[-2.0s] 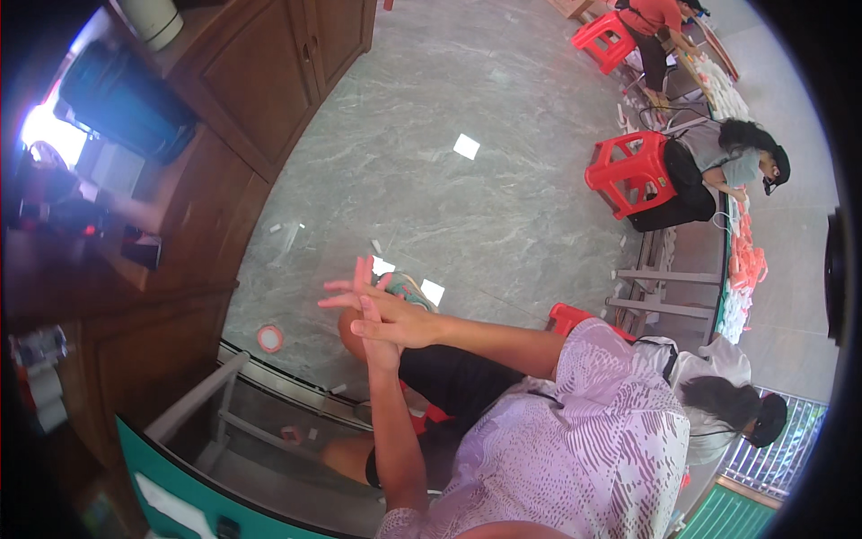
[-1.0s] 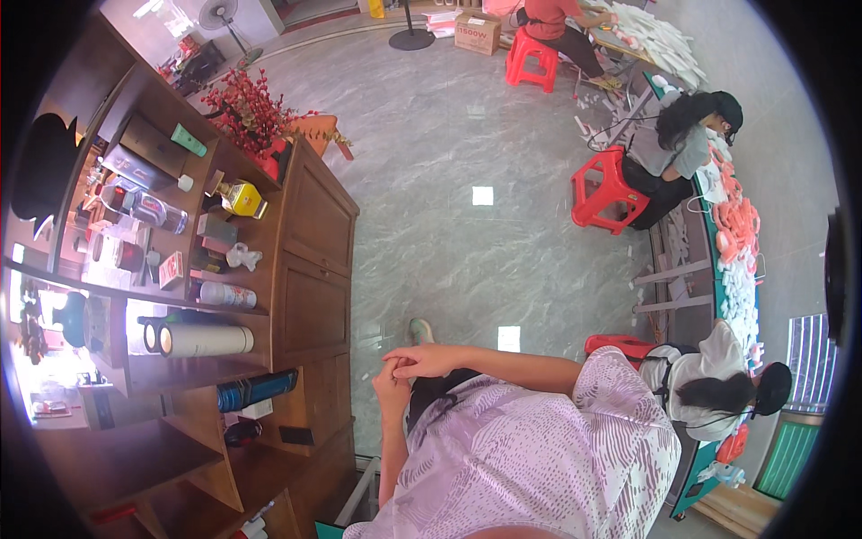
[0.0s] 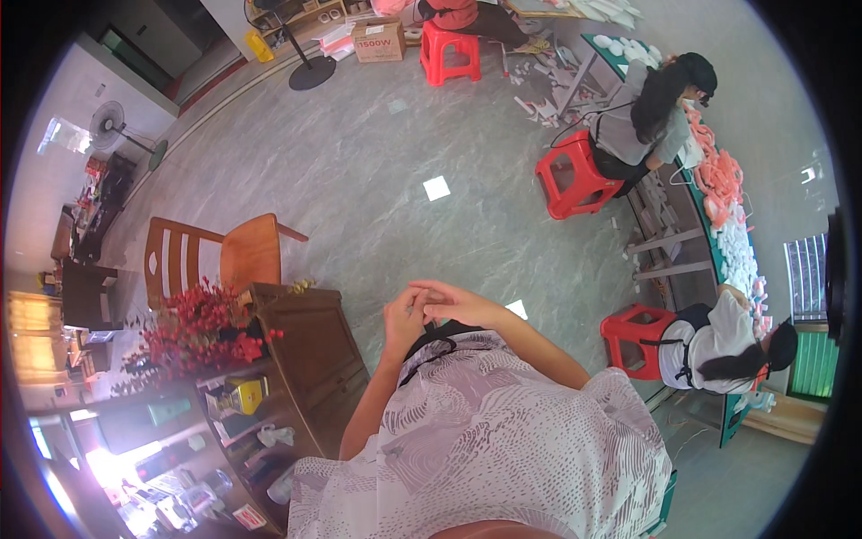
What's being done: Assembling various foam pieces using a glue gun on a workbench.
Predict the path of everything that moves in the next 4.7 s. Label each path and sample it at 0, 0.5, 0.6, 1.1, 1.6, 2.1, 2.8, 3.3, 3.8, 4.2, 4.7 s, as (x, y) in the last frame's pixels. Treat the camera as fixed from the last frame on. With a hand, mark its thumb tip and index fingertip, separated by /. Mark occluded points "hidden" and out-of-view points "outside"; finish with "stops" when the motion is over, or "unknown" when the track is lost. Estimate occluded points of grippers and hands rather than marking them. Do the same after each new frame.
long white foam strip: hidden hidden hidden (525, 104) (525, 104) (525, 104) (525, 104) (506, 103) (539, 125) (539, 127) (536, 119)
white foam sheet offcut with curved cutout: hidden hidden hidden (549, 110) (549, 110) (549, 110) (549, 110) (536, 115) (537, 132) (536, 136) (541, 121)
left hand: (422, 292)/(424, 293) (385, 194)/(389, 198) (388, 167)/(391, 171) (437, 84)/(438, 87) (469, 61)/(469, 65) (493, 58)/(494, 60) (512, 101)/(512, 103) (515, 98)/(518, 100) (524, 99)/(527, 100) stops
right hand: (426, 311)/(410, 287) (425, 202)/(418, 195) (428, 182)/(422, 177) (475, 114)/(471, 113) (498, 73)/(495, 75) (516, 98)/(515, 102) (522, 122)/(523, 119) (511, 118)/(512, 118) (530, 136)/(535, 141) (527, 141)/(535, 144) (528, 133)/(531, 138)

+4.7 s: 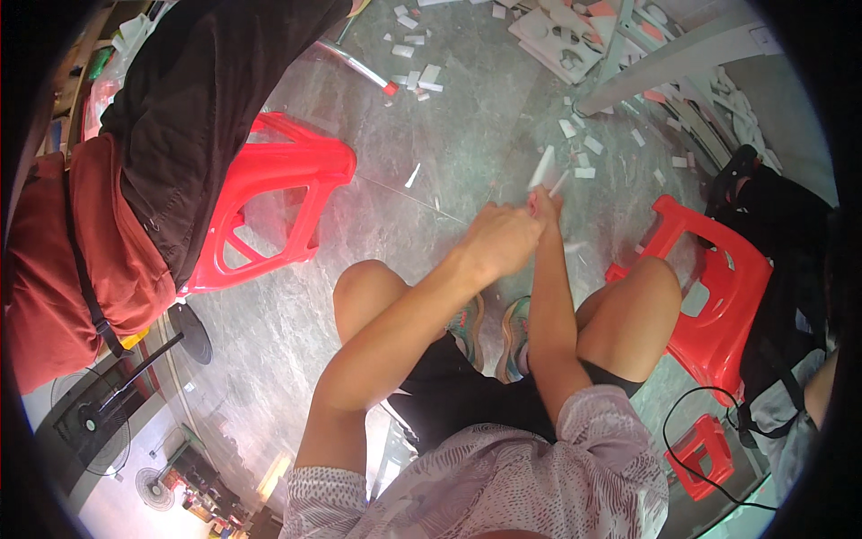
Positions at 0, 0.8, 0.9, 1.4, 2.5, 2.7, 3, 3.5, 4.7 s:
long white foam strip: (543, 168) (589, 199) (597, 199) (590, 183) outside hidden hidden hidden hidden
pink foam strip: hidden (522, 192) (526, 189) (531, 172) hidden hidden hidden hidden hidden
white foam sheet offcut with curved cutout: (549, 152) (544, 102) stops
left hand: (525, 238)/(527, 229) (495, 169)/(491, 133) (493, 165)/(491, 132) (499, 172)/(502, 140) (481, 380)/(489, 343) (446, 526)/(457, 487) unknown
right hand: (536, 188)/(543, 187) (558, 223)/(545, 201) (562, 222)/(551, 201) (567, 194)/(575, 174) (478, 427)/(506, 390) outside unknown

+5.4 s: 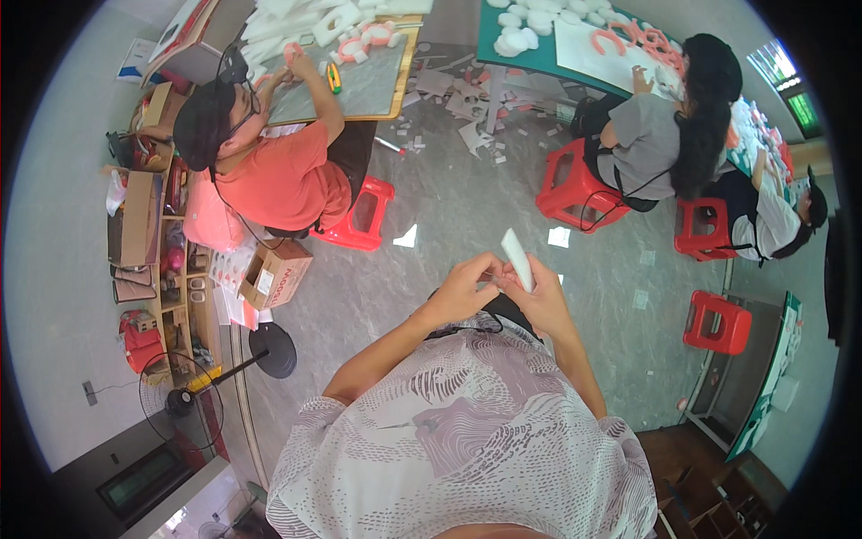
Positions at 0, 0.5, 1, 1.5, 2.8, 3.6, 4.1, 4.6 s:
long white foam strip: (517, 259) (510, 230) (476, 166) (442, 181) (466, 190) (455, 194) stops
pink foam strip: (506, 274) (504, 237) (500, 207) (457, 193) (430, 185) (424, 190) (422, 193) (418, 199)
bunch of small white foam pieces: hidden hidden hidden hidden (489, 149) (489, 176) (417, 156) (414, 147)
left hand: (494, 286)/(499, 276) (487, 257)/(481, 244) (466, 165)/(454, 155) (437, 166)/(435, 161) (452, 196)/(460, 182) (445, 201)/(452, 187) (447, 203)/(452, 188) (442, 206)/(448, 192)
right hand: (503, 280)/(509, 271) (495, 249)/(503, 242) (466, 183)/(468, 176) (459, 179)/(454, 173) (485, 152)/(489, 146) (490, 177)/(488, 172) (420, 162)/(417, 156) (415, 154)/(413, 146)

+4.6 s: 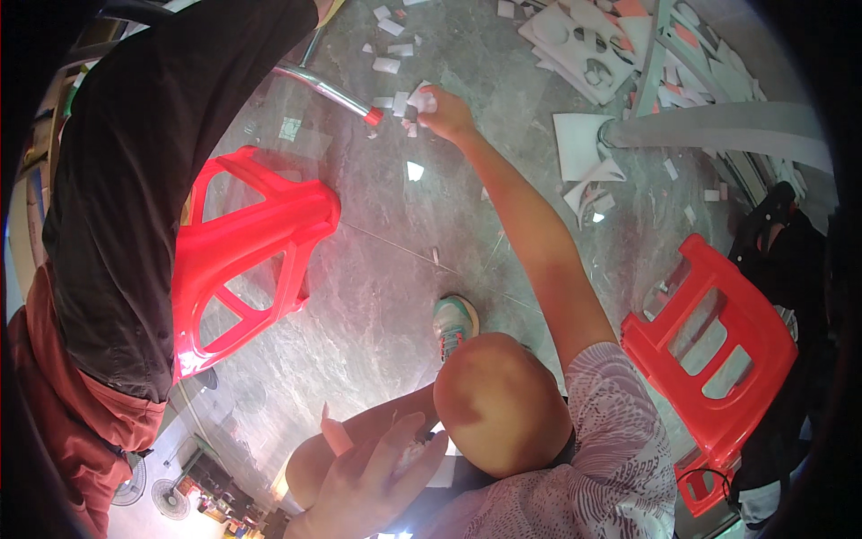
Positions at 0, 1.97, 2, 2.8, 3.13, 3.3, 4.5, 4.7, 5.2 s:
long white foam strip: (440, 472) outside outside hidden hidden hidden hidden outside outside
pink foam strip: (335, 434) outside outside hidden hidden hidden hidden outside outside
bunch of small white foam pieces: (420, 102) outside outside hidden hidden hidden outside outside outside
left hand: (405, 475)/(438, 438) outside outside unknown
right hand: (419, 120)/(418, 97) outside outside unknown

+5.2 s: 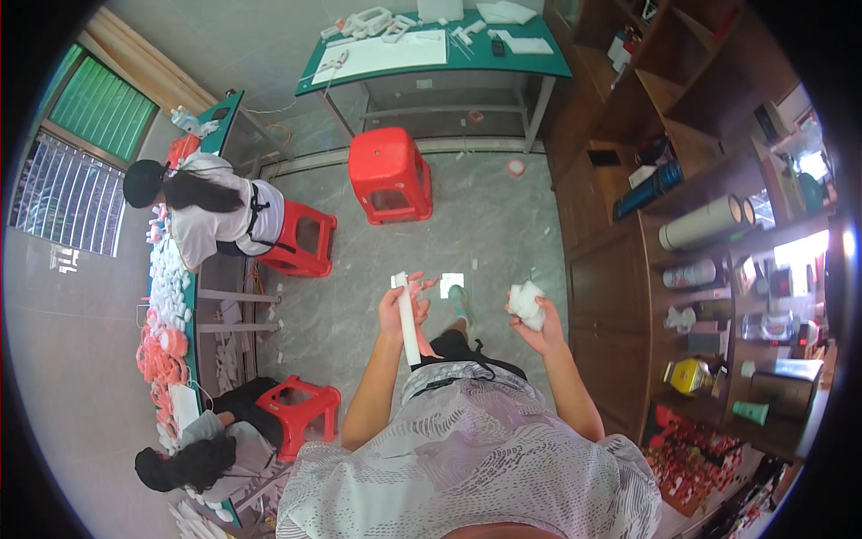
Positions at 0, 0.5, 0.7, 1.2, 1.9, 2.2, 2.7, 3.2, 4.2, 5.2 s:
long white foam strip: (407, 319) (434, 198) (430, 189) (391, 148) (409, 81) (409, 79) (420, 88) (435, 67) (439, 44) (397, 11)
pink foam strip: (422, 337) (445, 226) (445, 211) (412, 156) (420, 106) (423, 86) (442, 89) (449, 73) (461, 44) (412, 11)
bunch of small white foam pieces: (527, 305) (546, 208) (530, 183) (495, 88) (498, 64) (495, 53) (466, 26) (449, 27) stops
left hand: (400, 288)/(421, 274) (432, 170)/(451, 168) (426, 161)/(444, 159) (374, 132)/(384, 127) (401, 63)/(412, 64) (400, 65)/(410, 66) (402, 78)/(407, 79) (419, 56)/(424, 58) (444, 34)/(438, 37) (413, 10)/(406, 3)
right hand: (538, 299)/(520, 287) (557, 209)/(541, 203) (542, 181)/(526, 181) (503, 89)/(490, 94) (507, 68)/(498, 75) (502, 55)/(495, 62) (468, 23)/(464, 34) (468, 41)/(465, 46) (455, 42)/(450, 45) (418, 6)/(411, 7)

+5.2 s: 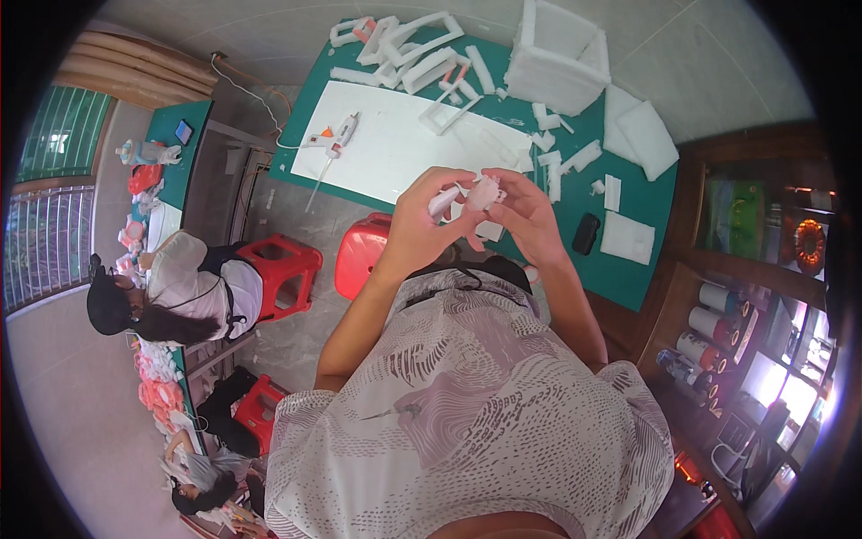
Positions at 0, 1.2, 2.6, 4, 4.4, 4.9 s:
long white foam strip: (443, 203) (407, 217) (364, 211) (400, 229) (435, 229) (458, 265)
pink foam strip: (477, 216) (443, 196) (380, 229) (450, 192) (470, 238) (515, 250)
left hand: (478, 218)/(475, 180) (430, 225)/(433, 194) (392, 211)/(400, 205) (354, 181)/(396, 167) (447, 210)/(454, 197) (463, 233)/(469, 228)
right hand: (495, 203)/(484, 172) (452, 206)/(451, 170) (428, 199)/(427, 194) (495, 171)/(486, 157) (497, 219)/(502, 210) (539, 244)/(539, 232)

